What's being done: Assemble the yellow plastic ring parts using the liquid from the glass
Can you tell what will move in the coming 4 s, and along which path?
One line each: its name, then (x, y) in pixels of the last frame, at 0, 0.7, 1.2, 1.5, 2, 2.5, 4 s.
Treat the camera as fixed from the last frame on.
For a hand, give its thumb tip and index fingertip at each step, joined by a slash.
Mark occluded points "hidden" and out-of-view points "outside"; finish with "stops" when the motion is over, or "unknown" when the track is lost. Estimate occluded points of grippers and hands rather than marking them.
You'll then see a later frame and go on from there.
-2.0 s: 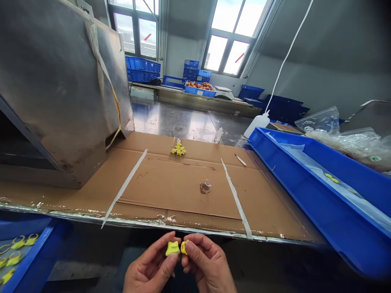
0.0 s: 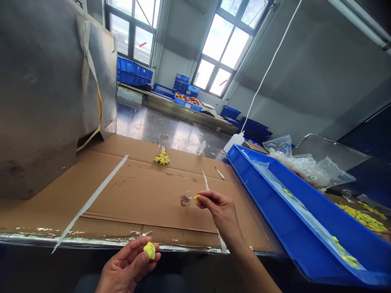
pale yellow star-shaped ring top: hidden (151, 251) (151, 250) (151, 251) (152, 252) (152, 251) (151, 274)
yellow plastic ring band: (197, 198) hidden hidden hidden hidden hidden (158, 266)
right hand: (199, 195)/(197, 195) (192, 190)/(188, 192) (191, 189)/(187, 193) (192, 190)/(188, 193) (191, 190)/(188, 194) (192, 191)/(191, 195) (158, 260)/(160, 258)

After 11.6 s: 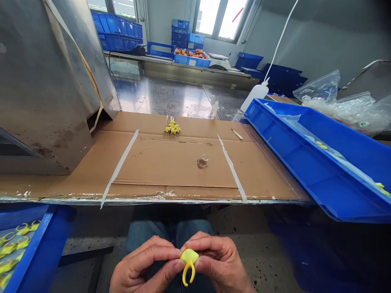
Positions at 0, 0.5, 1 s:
yellow plastic ring band: (189, 273) (195, 258) (190, 262)
right hand: (195, 265)/(190, 246) (195, 251)/(187, 238) (192, 254)/(188, 242)

